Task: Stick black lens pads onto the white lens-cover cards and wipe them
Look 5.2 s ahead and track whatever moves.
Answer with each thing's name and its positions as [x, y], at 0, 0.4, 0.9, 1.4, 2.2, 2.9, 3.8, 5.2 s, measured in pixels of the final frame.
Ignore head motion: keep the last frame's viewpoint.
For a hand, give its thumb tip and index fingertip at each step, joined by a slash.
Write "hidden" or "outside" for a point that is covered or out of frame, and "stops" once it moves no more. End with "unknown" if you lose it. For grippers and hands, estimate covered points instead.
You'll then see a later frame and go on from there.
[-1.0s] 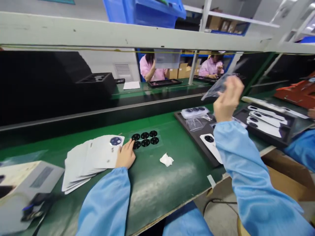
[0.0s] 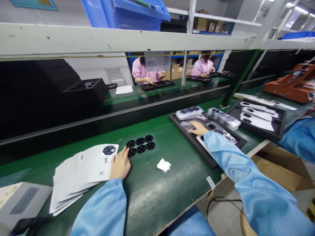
white wiping cloth: [164, 165] [164, 165] [164, 165] [164, 165] [160, 161] [159, 145] [150, 161] [151, 162]
white lens-cover card: [102, 162] [102, 162] [102, 162] [102, 162] [102, 162] [93, 158] [150, 185] [151, 185]
round blue protective film: [109, 150] [109, 150] [109, 150] [109, 150] [109, 150] [97, 144] [146, 168] [146, 168]
right hand: [189, 128]/[188, 124] [186, 126]/[186, 122] [190, 127]/[191, 123] [178, 132]/[178, 124] [162, 162]/[158, 162] [158, 144]/[157, 146] [150, 179]/[147, 161] [150, 180]/[146, 162]

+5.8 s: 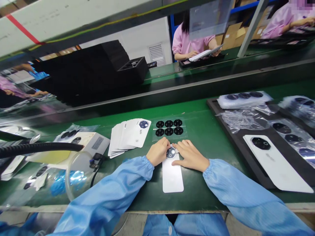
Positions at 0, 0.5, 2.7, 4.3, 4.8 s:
white lens-cover card: [172, 170] [172, 169] [153, 177] outside [119, 198]
round blue protective film: [170, 152] [171, 152] [125, 165] stops
left hand: [168, 145]/[169, 148] [166, 152]/[168, 155] [159, 176]/[156, 154] outside [116, 181]/[119, 164]

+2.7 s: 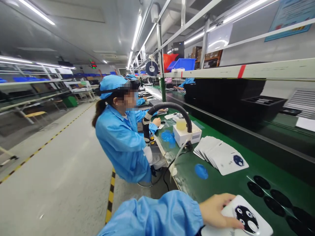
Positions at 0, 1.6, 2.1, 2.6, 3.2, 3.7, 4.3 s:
white wiping cloth: hidden hidden hidden hidden outside [275, 235] outside
white lens-cover card: [237, 224] [148, 159] [206, 195] outside outside outside outside
left hand: outside/[241, 205] [152, 150]/[149, 146] [210, 182]/[206, 169] [266, 228]/[267, 207] [262, 222]/[263, 208] [262, 225]/[264, 208] [262, 227]/[266, 210]

